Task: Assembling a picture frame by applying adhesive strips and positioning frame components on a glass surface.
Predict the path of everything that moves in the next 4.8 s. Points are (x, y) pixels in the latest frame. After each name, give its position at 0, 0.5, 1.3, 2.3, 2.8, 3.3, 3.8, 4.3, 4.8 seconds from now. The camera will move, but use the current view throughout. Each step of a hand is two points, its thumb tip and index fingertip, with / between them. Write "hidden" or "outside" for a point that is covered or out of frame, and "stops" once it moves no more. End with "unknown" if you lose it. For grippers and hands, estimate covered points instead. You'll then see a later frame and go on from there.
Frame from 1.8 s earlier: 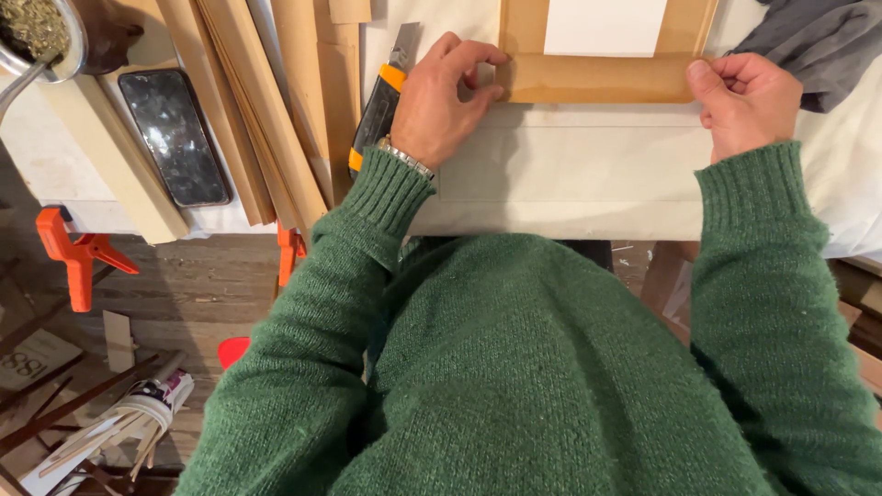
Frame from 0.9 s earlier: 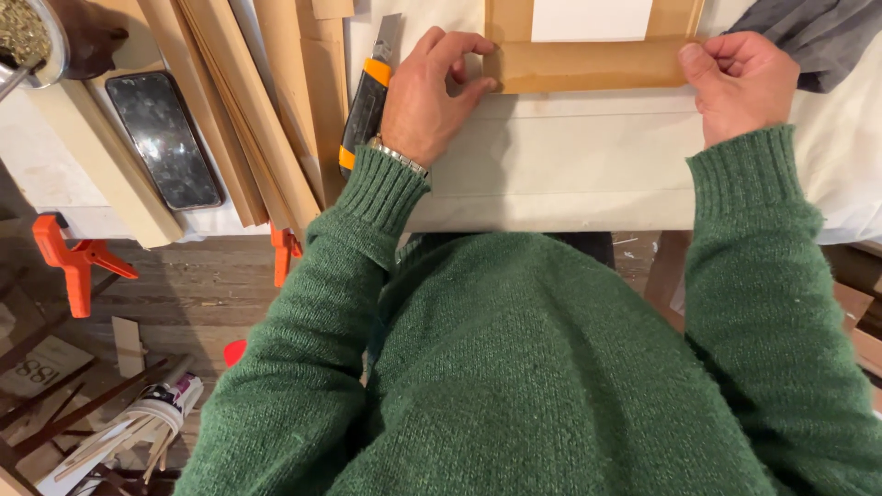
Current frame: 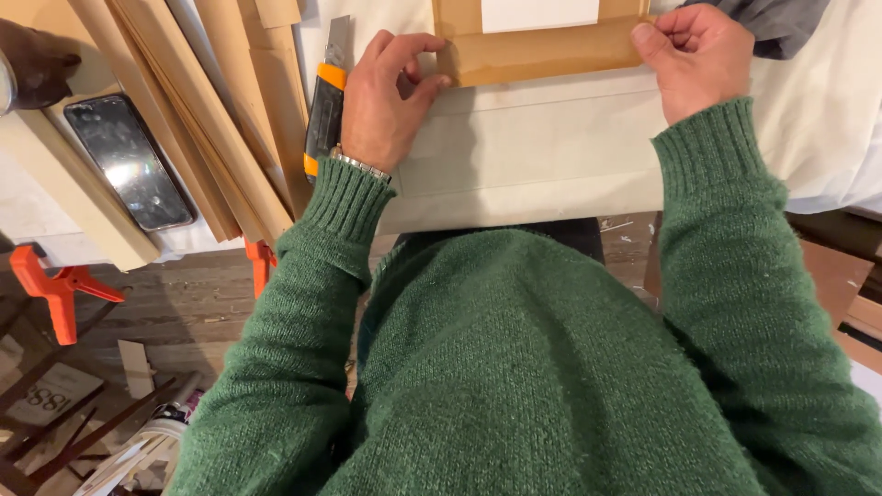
grey cloth rag: (774, 19) (774, 19) (774, 19) (774, 19) outside outside (783, 0) (703, 155) (620, 63)
brown paper tape strip: (543, 52) (532, 50) (540, 51) (521, 50) stops
left hand: (441, 82)/(435, 46) (589, 183)/(572, 81) (589, 176)/(572, 78) (614, 174)/(613, 76) (657, 179)/(661, 96) (737, 95)/(751, 12) (817, 9)/outside (681, 145)/(680, 132) outside
right hand: (640, 33)/(652, 32) (640, 31)/(652, 28) (637, 29)/(652, 28) (753, 24)/outside (720, 18)/outside (760, 18)/outside (781, 36)/(794, 9) (732, 132)/(702, 97) (601, 76)/(639, 46)

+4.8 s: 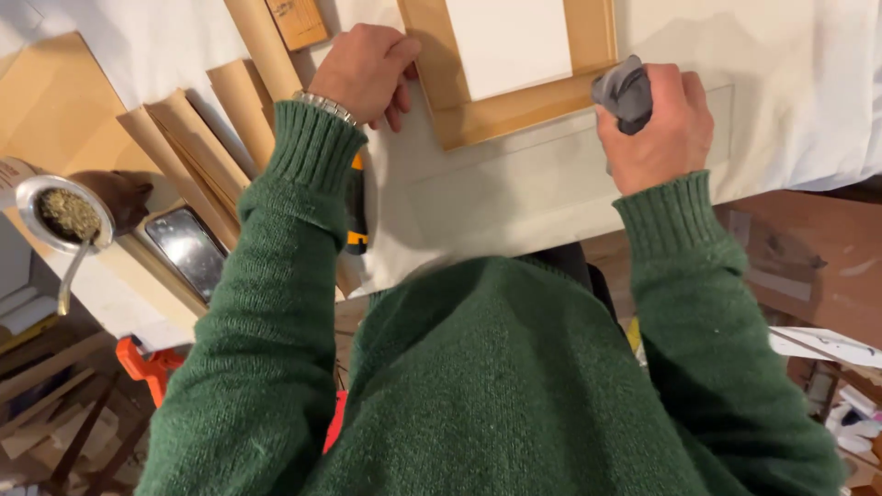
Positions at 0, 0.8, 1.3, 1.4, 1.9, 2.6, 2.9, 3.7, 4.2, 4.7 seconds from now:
grey cloth rag: (624, 96) (615, 89) (481, 113) (513, 93) (598, 70) (531, 95) (451, 150) (533, 235) (606, 189) (624, 187)
left hand: (410, 37)/(408, 77) (412, 41)/(403, 78) (410, 35)/(403, 74) (408, 38)/(400, 78) (408, 36)/(399, 77) (407, 43)/(404, 84) (410, 44)/(404, 82) (414, 89)/(405, 95) (443, 135)/(426, 142) (423, 139)/(413, 152)
right hand: (608, 110)/(640, 79) (567, 114)/(592, 96) (503, 113)/(523, 82) (518, 104)/(540, 77) (554, 101)/(579, 80) (498, 108)/(517, 89) (448, 173)/(455, 138) (530, 251)/(540, 224) (600, 215)/(611, 182) (616, 212)/(625, 171)

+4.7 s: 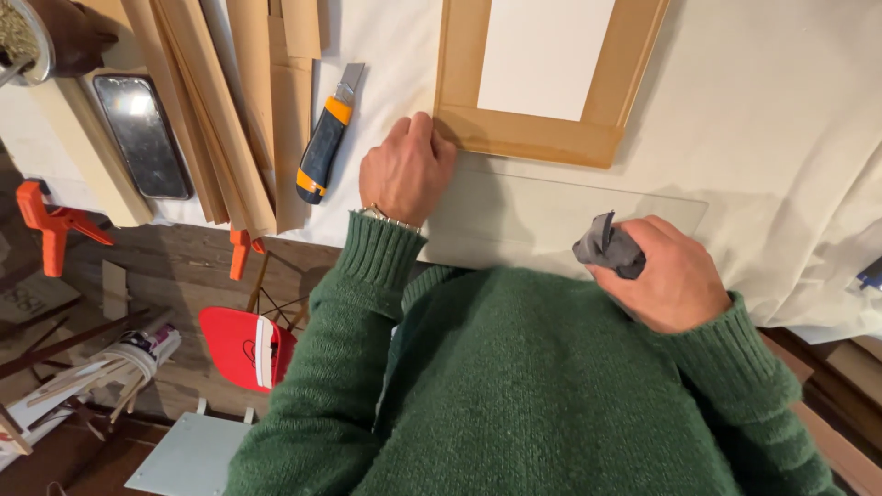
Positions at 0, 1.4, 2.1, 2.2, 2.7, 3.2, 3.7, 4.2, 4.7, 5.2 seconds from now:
grey cloth rag: (609, 248) (637, 258) (604, 151) (520, 117) (614, 116) (599, 86) (762, 68) stops
left hand: (438, 128)/(423, 138) (531, 153)/(523, 144) (417, 17)/(403, 3) outside (515, 173)/(520, 145) (511, 175)/(530, 158) (512, 183)/(530, 161) (506, 207)/(521, 188) (486, 214)/(496, 192) (487, 212)/(497, 187)
right hand: (594, 268)/(614, 232) (595, 280)/(616, 250) (543, 179)/(580, 148) (494, 151)/(519, 113) (595, 152)/(624, 125) (598, 121)/(620, 98) (691, 152)/(771, 124) (598, 131)/(621, 130) (596, 133)/(623, 129) (605, 123)/(629, 118)

